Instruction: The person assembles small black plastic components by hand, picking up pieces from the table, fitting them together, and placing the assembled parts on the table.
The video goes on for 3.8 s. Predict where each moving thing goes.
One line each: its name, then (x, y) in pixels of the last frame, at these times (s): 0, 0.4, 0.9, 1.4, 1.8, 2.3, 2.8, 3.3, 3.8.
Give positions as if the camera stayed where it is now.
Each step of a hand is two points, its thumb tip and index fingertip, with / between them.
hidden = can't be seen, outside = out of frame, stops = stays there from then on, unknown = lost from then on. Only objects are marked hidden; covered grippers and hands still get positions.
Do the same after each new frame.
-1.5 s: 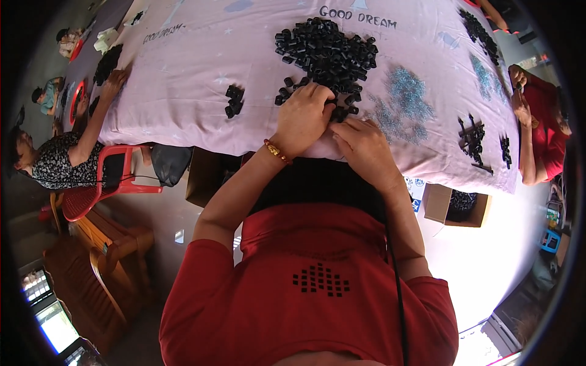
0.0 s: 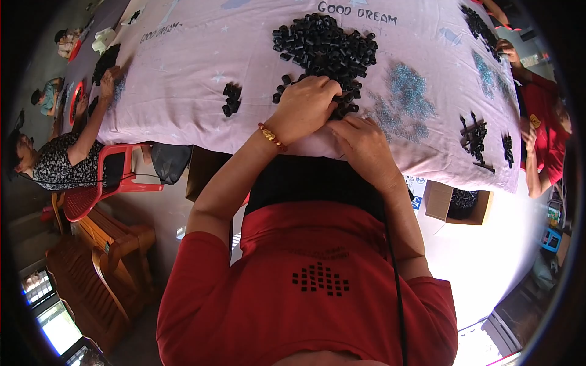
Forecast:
left hand: (332, 104)/(337, 95) (331, 103)/(335, 93) (327, 90)/(323, 84) (322, 98)/(323, 90) (325, 100)/(324, 95) (303, 83)/(304, 78) (313, 88)/(314, 86) (313, 88)/(312, 85) (318, 78)/(311, 79)

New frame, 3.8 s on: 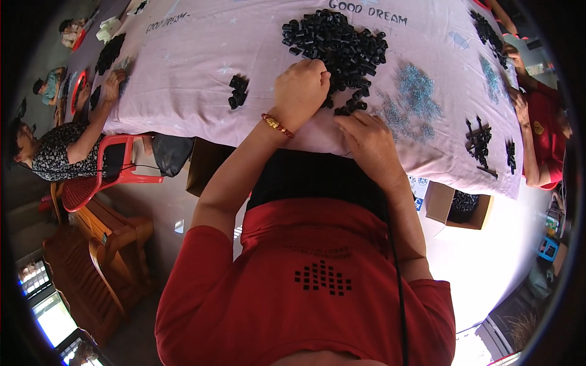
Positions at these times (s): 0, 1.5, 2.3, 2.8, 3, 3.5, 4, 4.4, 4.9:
left hand: (327, 75)/(320, 74) (321, 86)/(321, 85) (321, 94)/(322, 90) (332, 91)/(336, 88) (333, 91)/(340, 85) (332, 81)/(331, 81) (350, 83)/(347, 82) (342, 91)/(341, 89) (347, 93)/(346, 89)
right hand: (348, 131)/(341, 122) (348, 131)/(341, 122) (349, 130)/(341, 122) (348, 131)/(341, 122) (349, 130)/(341, 121) (349, 130)/(340, 122) (349, 130)/(341, 123) (348, 130)/(340, 123) (389, 106)/(389, 93)

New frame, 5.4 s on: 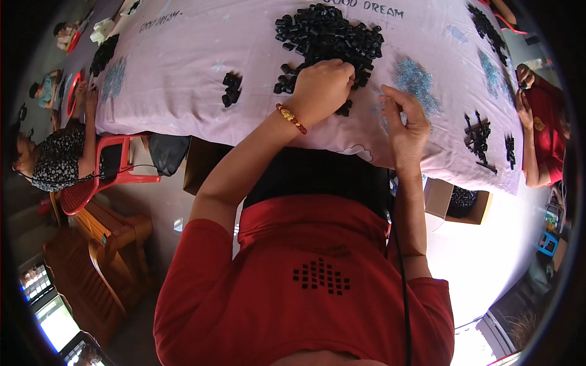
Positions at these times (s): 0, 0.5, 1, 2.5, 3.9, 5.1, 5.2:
left hand: (351, 84)/(350, 80) (356, 83)/(362, 75) (325, 70)/(328, 63) (324, 97)/(324, 94) (317, 107)/(317, 97) stops
right hand: (385, 101)/(384, 89) (388, 101)/(387, 88) (385, 100)/(384, 88) (383, 99)/(383, 88) (407, 92)/(404, 77) (387, 98)/(382, 91) (383, 100)/(382, 94)

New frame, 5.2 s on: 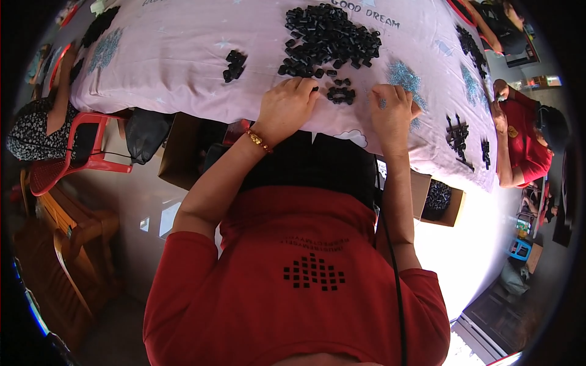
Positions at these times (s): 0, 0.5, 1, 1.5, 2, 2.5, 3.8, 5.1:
small black plastic cap: (315, 89) (316, 88) (315, 91) (323, 93) (331, 96) (335, 100) (339, 99) (340, 104)
left hand: (316, 95)/(313, 86) (316, 94)/(314, 86) (319, 95)/(312, 89) (317, 94)/(309, 90) (326, 93)/(331, 95) (329, 98)/(339, 95) (330, 96)/(338, 99) (333, 104)/(340, 103)
right hand: (376, 95)/(375, 89) (383, 92)/(383, 89) (371, 94)/(372, 91) (387, 89)/(386, 85) (376, 91)/(377, 86) (358, 94)/(358, 90) (344, 103)/(344, 94) (363, 97)/(357, 89)

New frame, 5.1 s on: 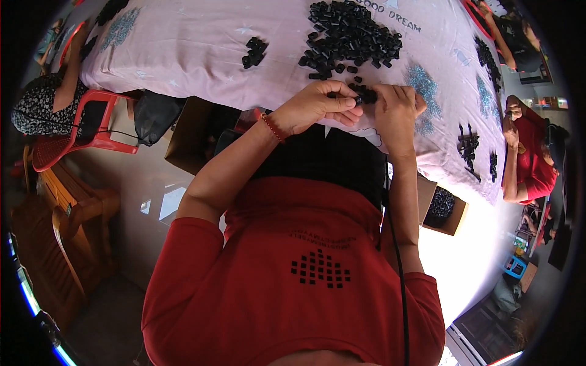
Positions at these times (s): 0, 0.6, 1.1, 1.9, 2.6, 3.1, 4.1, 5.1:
right hand: (380, 97)/(375, 88) (379, 95)/(378, 90) (370, 94)/(372, 88) (367, 93)/(368, 89) (361, 93)/(361, 89) (366, 93)/(365, 91) (359, 108)/(362, 93) (356, 111)/(366, 100)

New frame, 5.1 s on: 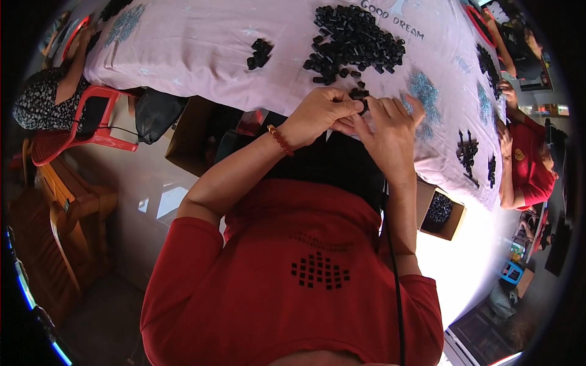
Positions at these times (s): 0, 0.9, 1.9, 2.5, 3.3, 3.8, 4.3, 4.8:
left hand: (358, 102)/(356, 111) (356, 101)/(355, 109) (364, 107)/(366, 115) (367, 108)/(369, 117) (363, 102)/(367, 111) (363, 103)/(366, 112) (363, 103)/(365, 112) (361, 100)/(364, 107)
right hand: (358, 116)/(368, 105) (356, 114)/(367, 102) (371, 106)/(373, 108) (375, 108)/(374, 106) (382, 107)/(380, 97) (376, 107)/(375, 96) (375, 105)/(375, 94) (360, 117)/(371, 100)

